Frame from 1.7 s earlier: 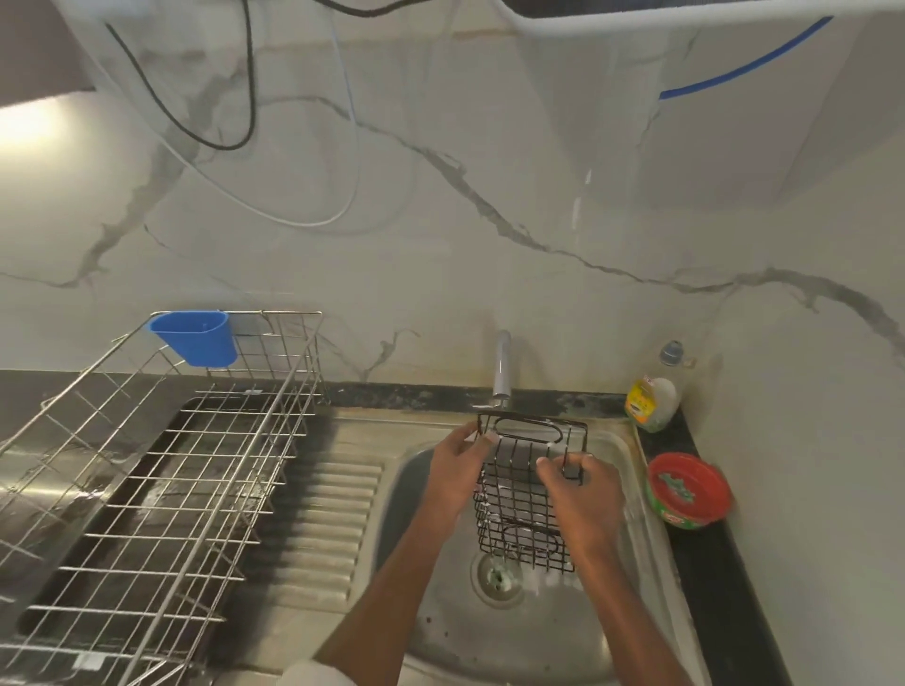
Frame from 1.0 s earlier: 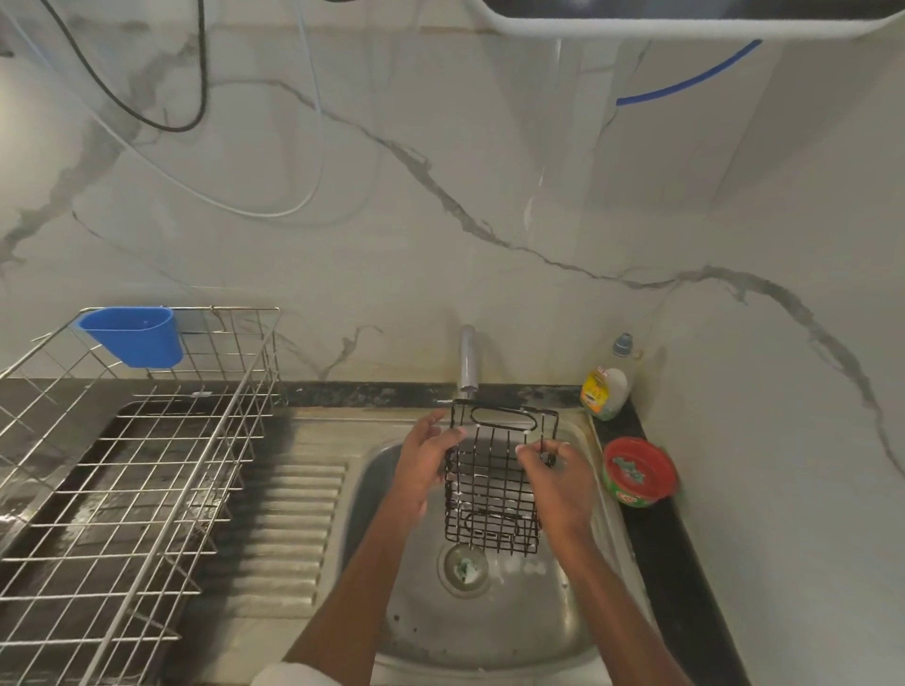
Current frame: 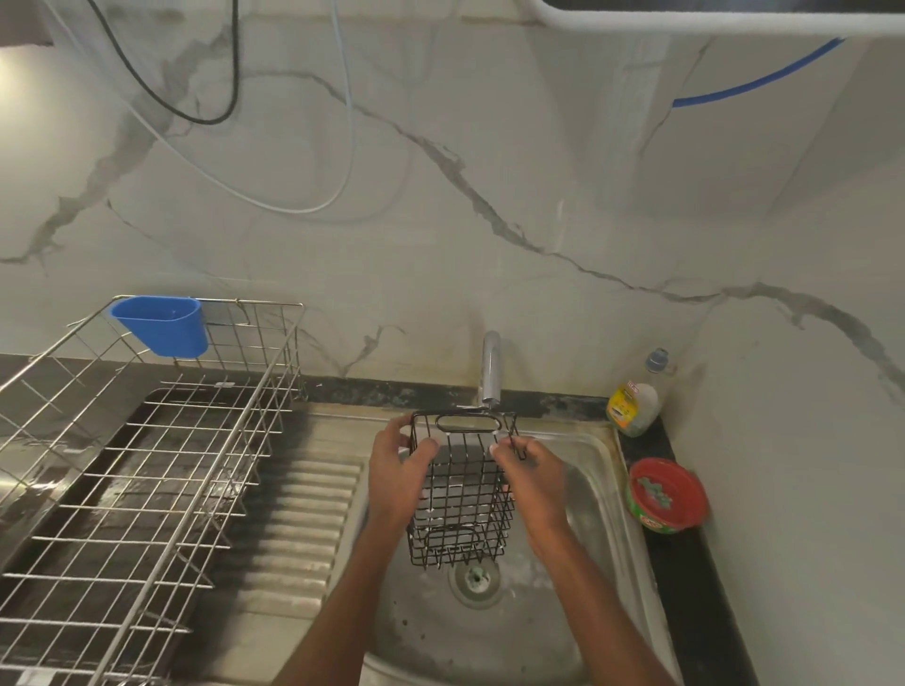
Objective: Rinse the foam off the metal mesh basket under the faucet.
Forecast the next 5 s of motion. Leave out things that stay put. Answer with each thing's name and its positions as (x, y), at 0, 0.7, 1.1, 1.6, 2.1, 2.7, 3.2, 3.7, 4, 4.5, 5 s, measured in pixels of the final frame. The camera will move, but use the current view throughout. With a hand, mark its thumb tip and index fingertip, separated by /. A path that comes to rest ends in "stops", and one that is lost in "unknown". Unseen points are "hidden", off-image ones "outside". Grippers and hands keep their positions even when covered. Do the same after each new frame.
black wire mesh basket: (461, 488) (494, 489) (470, 489) (455, 483) (496, 499) (500, 490) (478, 497) (473, 505) (487, 506) (476, 508) (488, 517)
left hand: (438, 437)/(418, 415) (478, 435)/(449, 404) (432, 440)/(414, 418) (421, 446)/(400, 437) (464, 448)/(451, 428) (481, 408)/(488, 408) (479, 426)/(452, 409) (464, 437)/(441, 417) (477, 432)/(452, 406) (465, 430)/(439, 407) (475, 444)/(451, 416)
right hand: (495, 449)/(498, 442) (528, 451)/(529, 450) (481, 448)/(494, 446) (473, 447)/(480, 443) (511, 463)/(542, 447) (545, 439)/(532, 453) (515, 407)/(510, 425) (506, 412)/(500, 431) (523, 407)/(514, 432) (516, 414)/(504, 431) (530, 426)/(519, 443)

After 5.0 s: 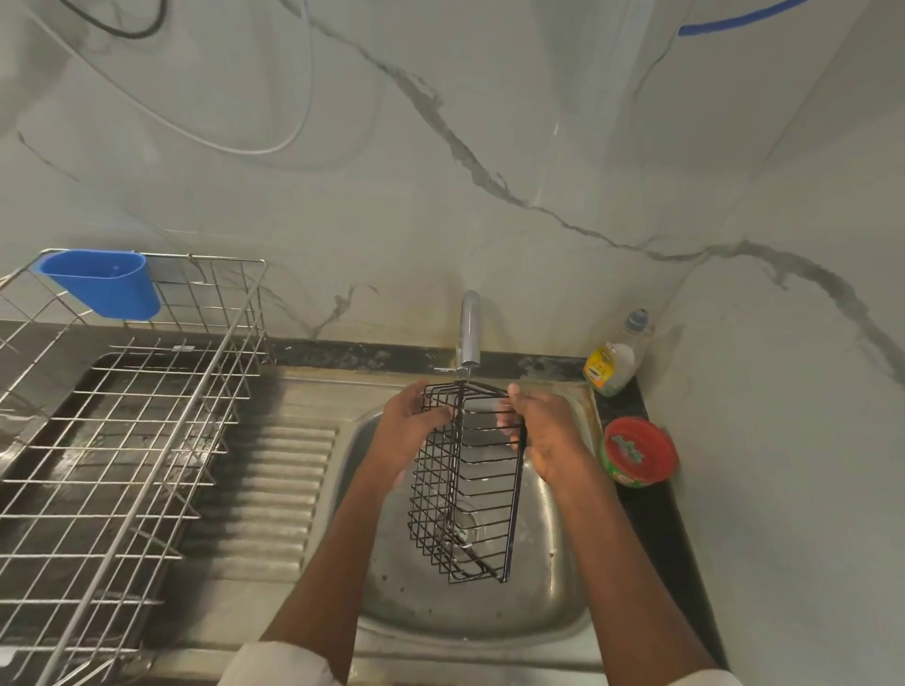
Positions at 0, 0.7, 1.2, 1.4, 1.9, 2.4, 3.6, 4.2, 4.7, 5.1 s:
black wire mesh basket: (467, 480) (485, 466) (500, 474) (497, 464) (466, 452) (454, 451) (524, 450) (488, 460) (492, 463) (484, 454)
left hand: (454, 409)/(428, 380) (479, 409)/(458, 374) (485, 396)/(480, 381) (510, 405)/(521, 410) (460, 467)/(436, 407) (423, 439)/(423, 387) (474, 395)/(482, 385) (437, 411)/(450, 389) (434, 424)/(448, 394) (428, 419)/(441, 388)
right hand: (510, 389)/(499, 406) (530, 392)/(521, 399) (531, 415)/(516, 422) (535, 425)/(526, 422) (493, 402)/(472, 409) (503, 400)/(494, 395) (518, 440)/(576, 389) (493, 461)/(540, 398) (499, 481)/(539, 407) (495, 476)/(535, 402)

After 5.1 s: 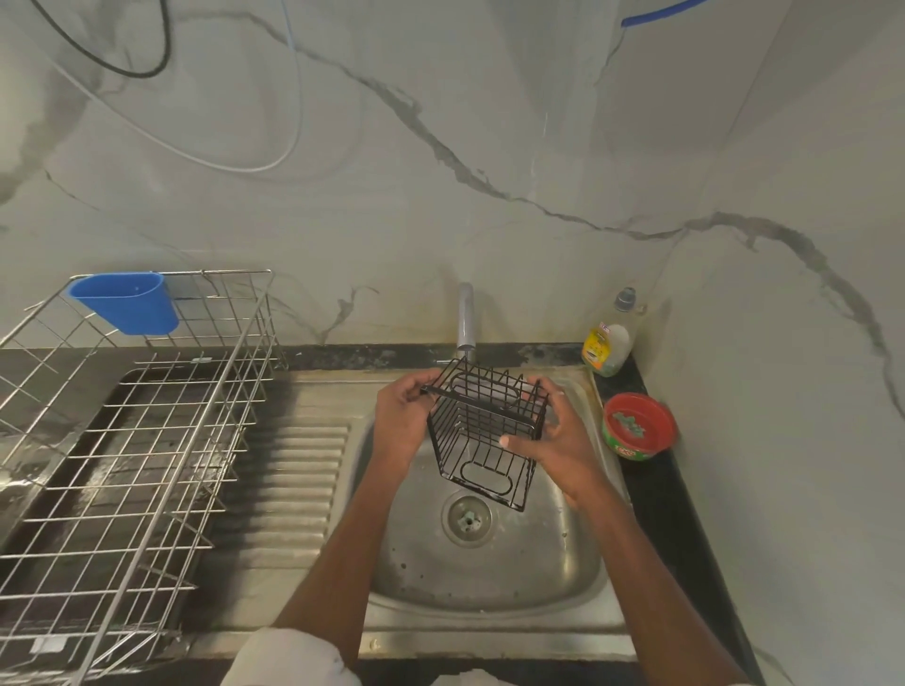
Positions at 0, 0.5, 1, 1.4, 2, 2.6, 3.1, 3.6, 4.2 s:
black wire mesh basket: (485, 431) (493, 423) (503, 415) (509, 404) (514, 402) (496, 425) (445, 416) (439, 426) (449, 441)
left hand: (431, 403)/(441, 373) (440, 395)/(446, 370) (453, 407)/(464, 380) (458, 423)/(466, 390) (451, 435)/(452, 411) (462, 409)/(468, 399) (418, 441)/(401, 390) (453, 445)/(395, 406) (460, 452)/(401, 413)
right hand: (495, 448)/(530, 379) (496, 436)/(538, 375) (506, 426)/(555, 375) (505, 415)/(566, 375) (511, 419)/(568, 380) (515, 427)/(548, 379) (475, 397)/(464, 360) (447, 377)/(447, 369) (485, 393)/(480, 380)

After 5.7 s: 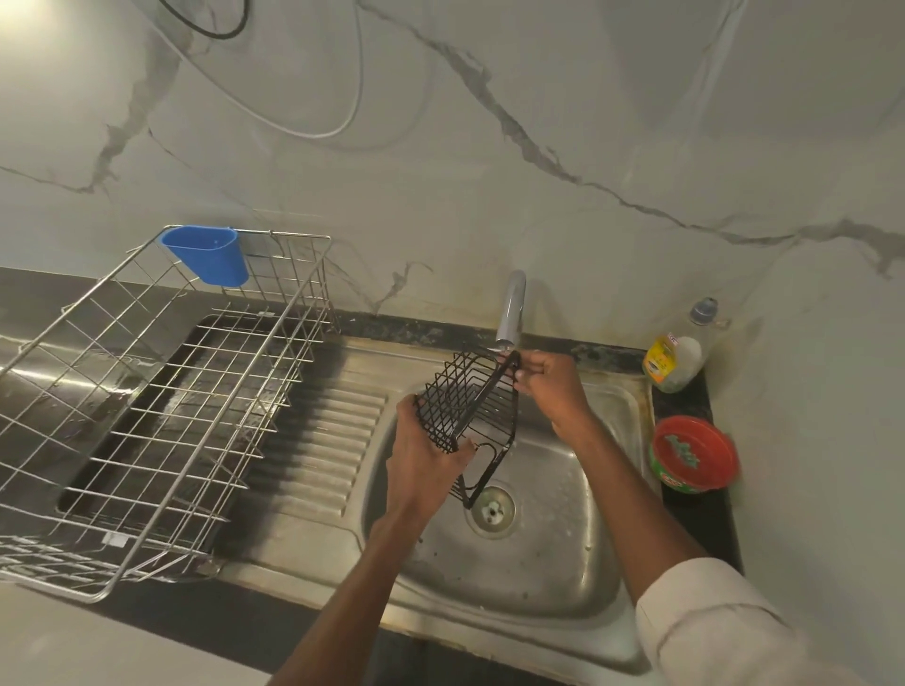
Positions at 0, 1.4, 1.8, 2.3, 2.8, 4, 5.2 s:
black wire mesh basket: (471, 417) (493, 431) (475, 422) (478, 431) (496, 448) (562, 432) (489, 425)
left hand: (476, 445)/(432, 398) (480, 447)/(449, 397) (455, 425)/(423, 384) (440, 421)/(424, 423) (425, 405)/(441, 421) (493, 369)/(529, 402) (421, 372)/(429, 379)
right hand: (523, 380)/(512, 359) (556, 396)/(551, 372) (524, 398)/(521, 383) (517, 462)/(533, 451) (557, 418)/(569, 441) (564, 477)/(617, 423) (564, 405)/(553, 417)

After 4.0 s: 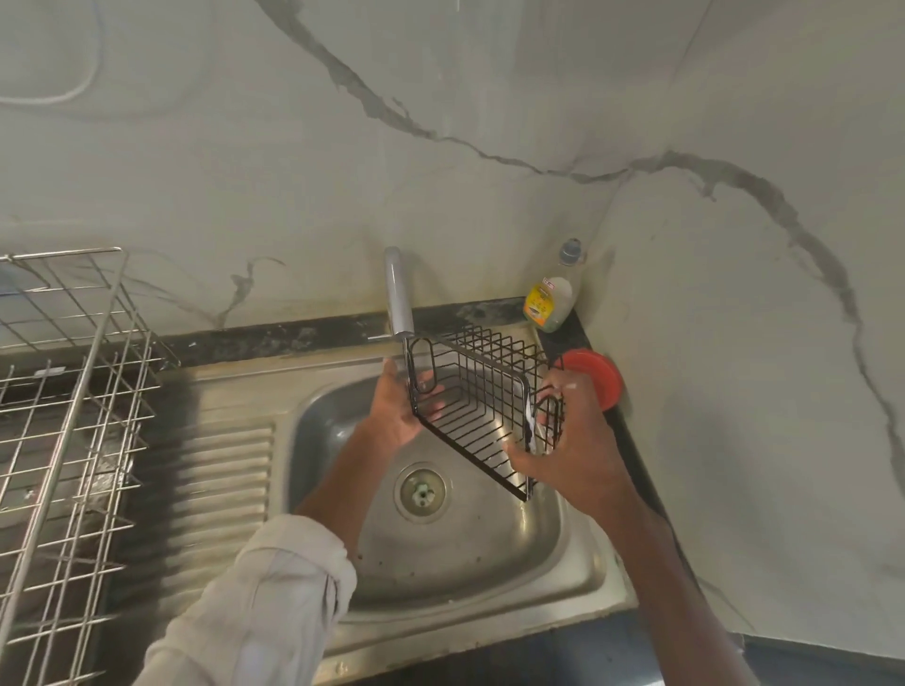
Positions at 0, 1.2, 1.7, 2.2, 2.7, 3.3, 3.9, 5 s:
black wire mesh basket: (481, 405) (407, 423) (350, 423) (353, 433) (364, 448) (351, 435) (372, 436) (348, 434)
left hand: (389, 358)/(434, 379) (314, 393)/(325, 395) (321, 406)/(281, 364) (334, 456)/(288, 406) (317, 441)/(286, 395) (310, 446)/(272, 402) (338, 449)/(299, 405) (295, 461)/(258, 422)
right hand: (504, 455)/(540, 387) (475, 377)/(465, 390) (412, 358)/(379, 385) (404, 347)/(382, 359) (422, 383)/(404, 395) (406, 350)/(393, 355) (425, 356)/(411, 357) (412, 353)/(400, 344)

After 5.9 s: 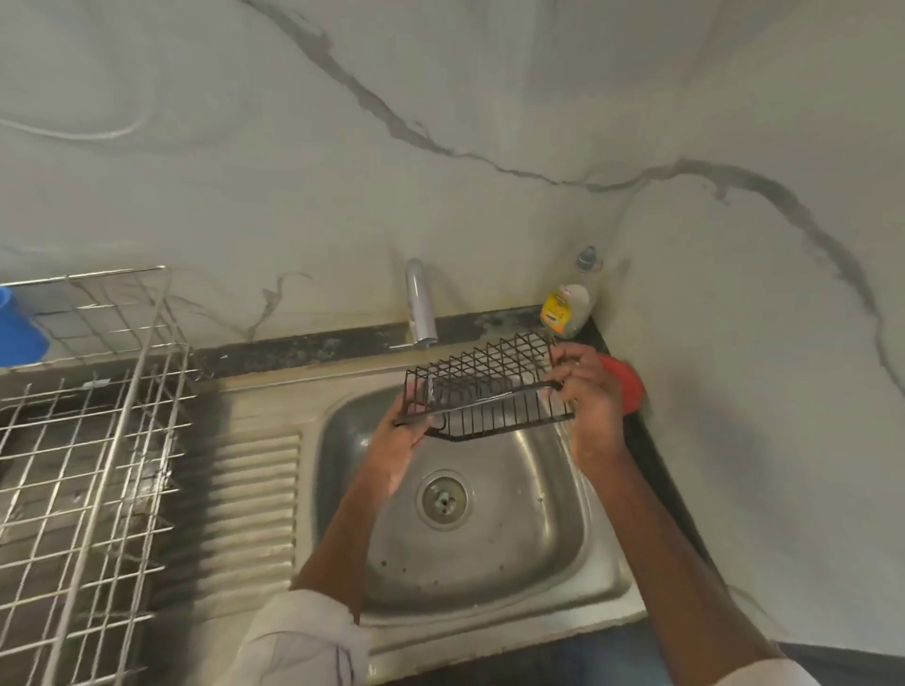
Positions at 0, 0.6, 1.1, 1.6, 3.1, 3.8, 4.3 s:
black wire mesh basket: (484, 388) (497, 411) (449, 421) (494, 423) (421, 451) (438, 429) (491, 433)
left hand: (434, 424)/(429, 392) (447, 413)/(459, 427) (388, 441)/(393, 432) (416, 396)/(450, 423) (364, 470)/(408, 488) (393, 462)/(403, 456) (446, 405)/(459, 405)
right hand: (556, 395)/(544, 376) (552, 399)/(540, 410) (471, 401)/(505, 341) (515, 441)/(511, 343) (416, 358)/(426, 387) (442, 390)/(447, 383) (512, 457)/(504, 408)

